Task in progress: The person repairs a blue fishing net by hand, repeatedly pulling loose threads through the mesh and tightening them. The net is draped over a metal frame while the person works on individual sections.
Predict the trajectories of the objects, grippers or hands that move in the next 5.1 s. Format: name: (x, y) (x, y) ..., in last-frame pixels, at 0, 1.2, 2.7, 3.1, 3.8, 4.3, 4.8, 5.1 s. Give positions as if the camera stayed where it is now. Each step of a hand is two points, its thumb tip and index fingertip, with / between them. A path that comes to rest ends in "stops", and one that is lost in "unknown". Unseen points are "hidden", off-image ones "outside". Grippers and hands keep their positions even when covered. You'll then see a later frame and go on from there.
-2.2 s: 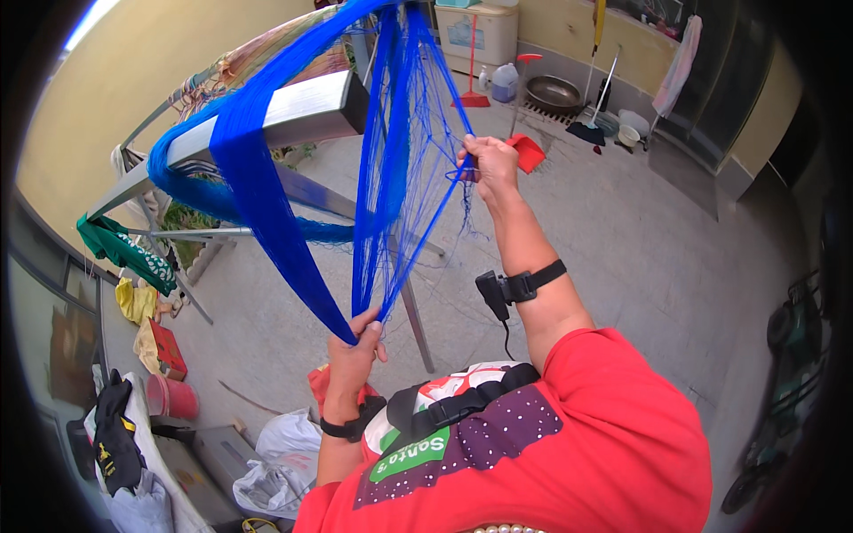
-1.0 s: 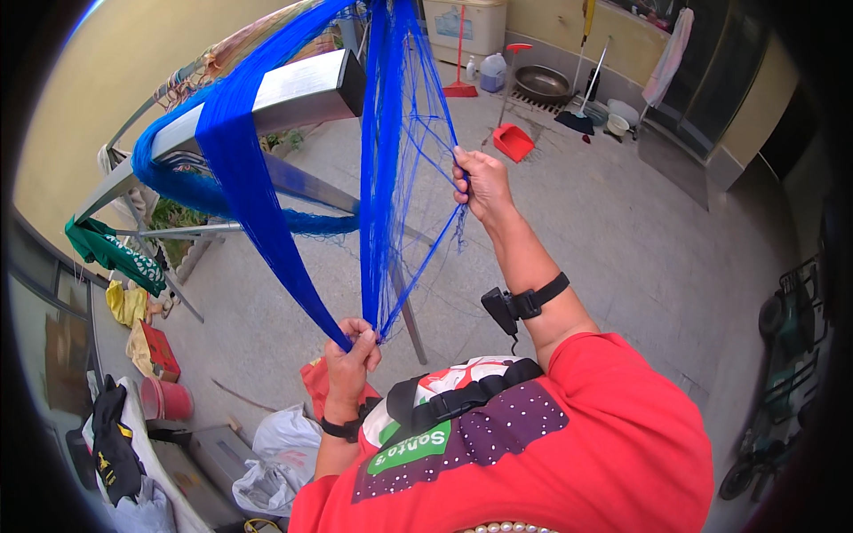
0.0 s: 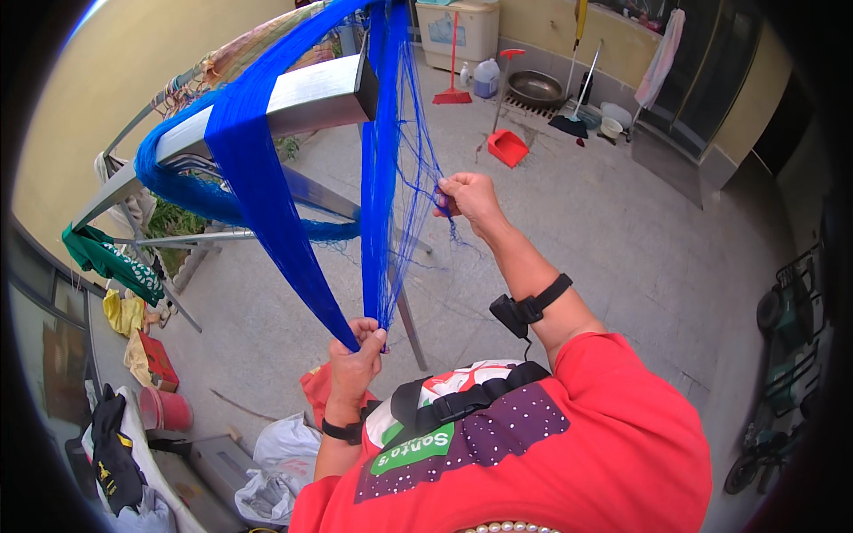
right hand: (442, 183)/(442, 194) (448, 132)/(447, 129) (451, 109)/(448, 116) (434, 124)/(434, 119) (465, 156)/(456, 158) (442, 110)/(428, 118) (428, 112)/(421, 120) (433, 153)/(433, 134)

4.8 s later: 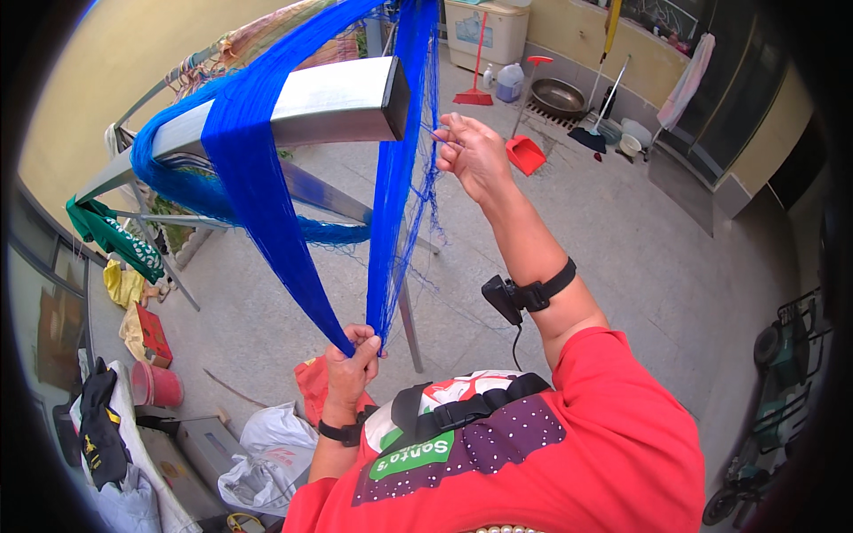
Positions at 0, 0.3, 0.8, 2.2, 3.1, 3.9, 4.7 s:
left hand: (374, 338)/(373, 338) (376, 336)/(375, 336) (377, 332)/(377, 331) (356, 324)/(357, 325) (374, 331)/(375, 329) (392, 318)/(392, 311) (396, 332)/(399, 327)
right hand: (454, 116)/(445, 123) (455, 160)/(456, 140) (457, 212)/(457, 176) (561, 345)/(558, 342) (423, 215)/(422, 210) (465, 313)/(470, 321) (464, 193)/(464, 193)

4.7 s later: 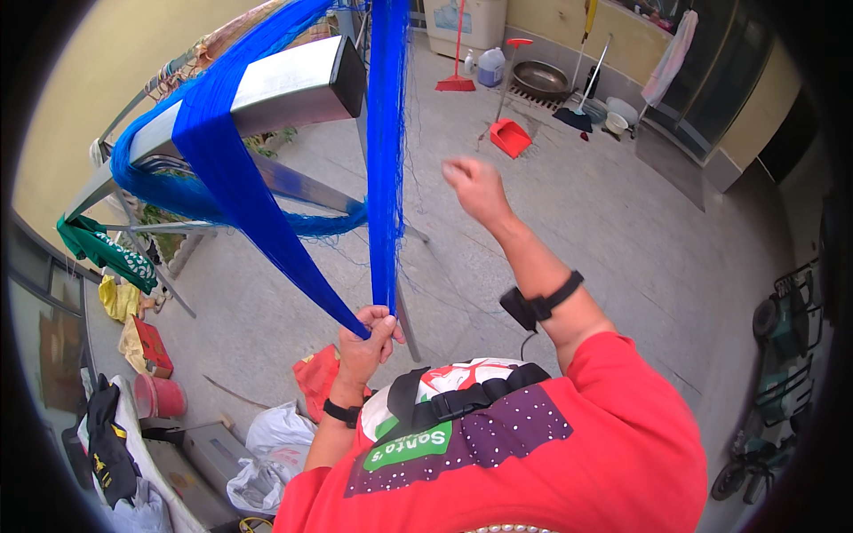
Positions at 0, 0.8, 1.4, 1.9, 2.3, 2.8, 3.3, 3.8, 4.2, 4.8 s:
left hand: (388, 318)/(391, 313) (360, 308)/(361, 306) (370, 312)/(370, 308) stops
right hand: (447, 174)/(448, 174) (447, 118)/(445, 130) (426, 131)/(428, 119) (430, 110)/(426, 101) (454, 103)/(444, 105) (496, 104)/(487, 107) (456, 115)/(456, 102) (395, 120)/(394, 114) (429, 139)/(434, 138) (510, 267)/(513, 266)

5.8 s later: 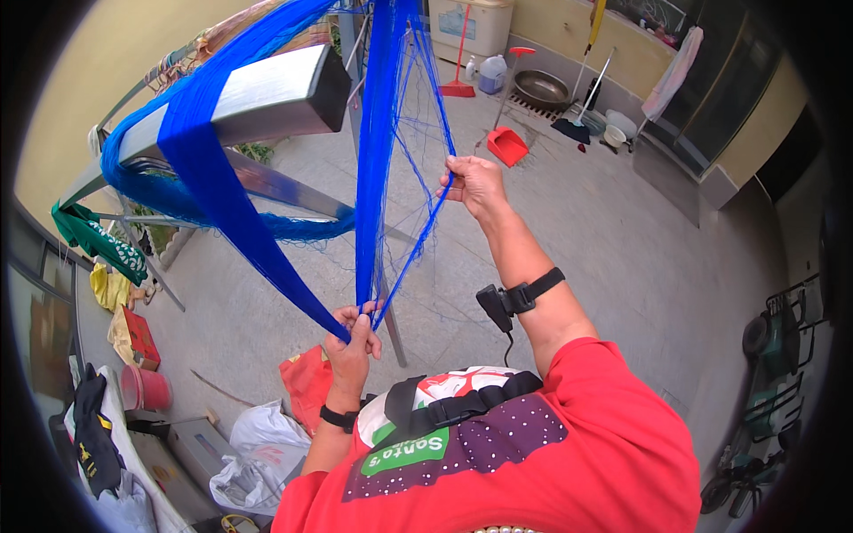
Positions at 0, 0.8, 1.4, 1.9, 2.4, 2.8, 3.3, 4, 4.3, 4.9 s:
left hand: (361, 317)/(360, 315) (363, 322)/(364, 325) (362, 321)/(365, 325) (362, 323)/(364, 325) (359, 323)/(364, 326) (359, 323)/(361, 328) (365, 323)/(371, 328) (359, 321)/(365, 324) (356, 324)/(357, 323) (370, 322)/(374, 327)
right hand: (450, 158)/(449, 163) (453, 159)/(440, 143) (462, 202)/(463, 197) (448, 175)/(444, 152) (423, 154)/(427, 159) (509, 186)/(502, 197) (471, 223)/(461, 212) (429, 107)/(427, 111) (468, 114)/(465, 119) (398, 103)/(404, 104)

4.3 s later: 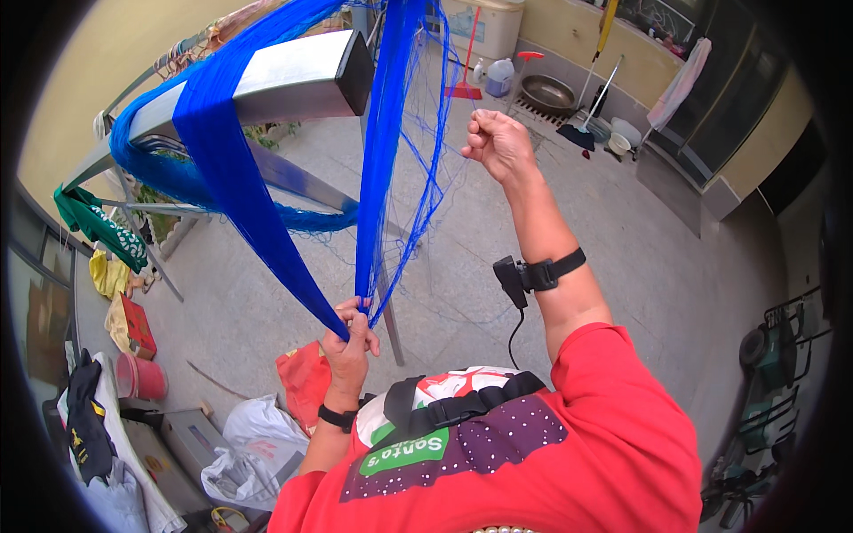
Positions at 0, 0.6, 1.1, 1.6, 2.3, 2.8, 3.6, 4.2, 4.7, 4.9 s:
royal blue fishing net: (377, 157) (383, 159) (384, 158) (381, 164) (381, 166) (380, 185) (383, 202) stops
left hand: (358, 316)/(359, 315) (372, 315)/(375, 320) (365, 310)/(369, 305) (379, 319)/(381, 319) (368, 318)/(370, 320) (373, 325)/(375, 330) (378, 326)/(382, 331) stops
right hand: (477, 113)/(474, 117) (408, 99)/(414, 101) (443, 111)/(446, 119) (457, 112)/(458, 127) (460, 127)/(458, 126) (452, 165)/(444, 157) (456, 207)/(455, 209) (450, 233)/(451, 242) (488, 252)/(491, 262) (497, 273)/(503, 280)

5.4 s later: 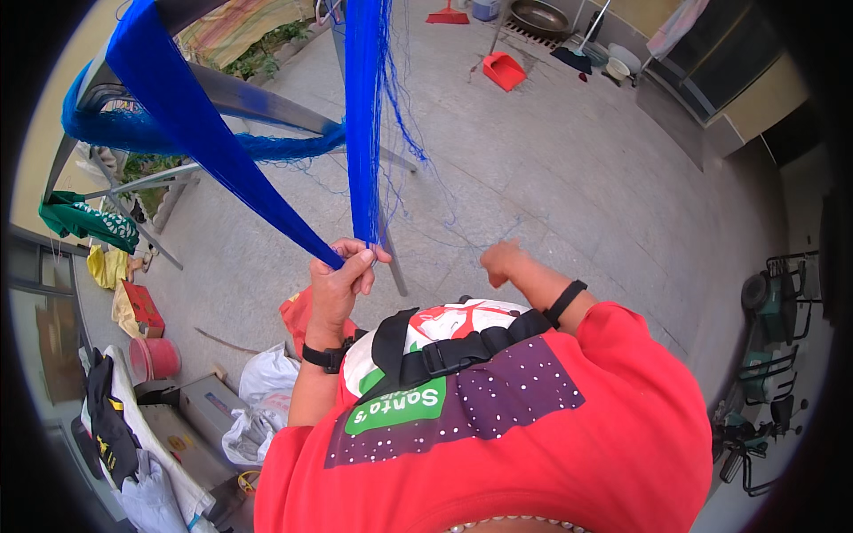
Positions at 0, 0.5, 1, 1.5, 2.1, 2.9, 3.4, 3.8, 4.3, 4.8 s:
royal blue fishing net: (363, 120) (364, 119) (363, 83) (364, 66) (369, 80) (378, 55) (371, 81) (312, 56) (215, 66) (235, 143)
left hand: (365, 251)/(370, 256) (366, 251)/(373, 257) (363, 248)/(369, 250) (364, 247)/(384, 246) (364, 245)/(391, 246) (356, 242)/(379, 238) (355, 239)/(363, 232) (274, 170)/(308, 114) (158, 138)/(207, 145) (262, 296)/(297, 306)
right hand: (493, 273)/(497, 270) (400, 134)/(393, 136) (469, 160)/(466, 166) (426, 232)/(426, 239) (417, 85)/(431, 76) (374, 123)/(361, 132) (375, 150)/(368, 161) (364, 160)/(358, 173) (363, 146)/(357, 158) (356, 95)/(353, 104)

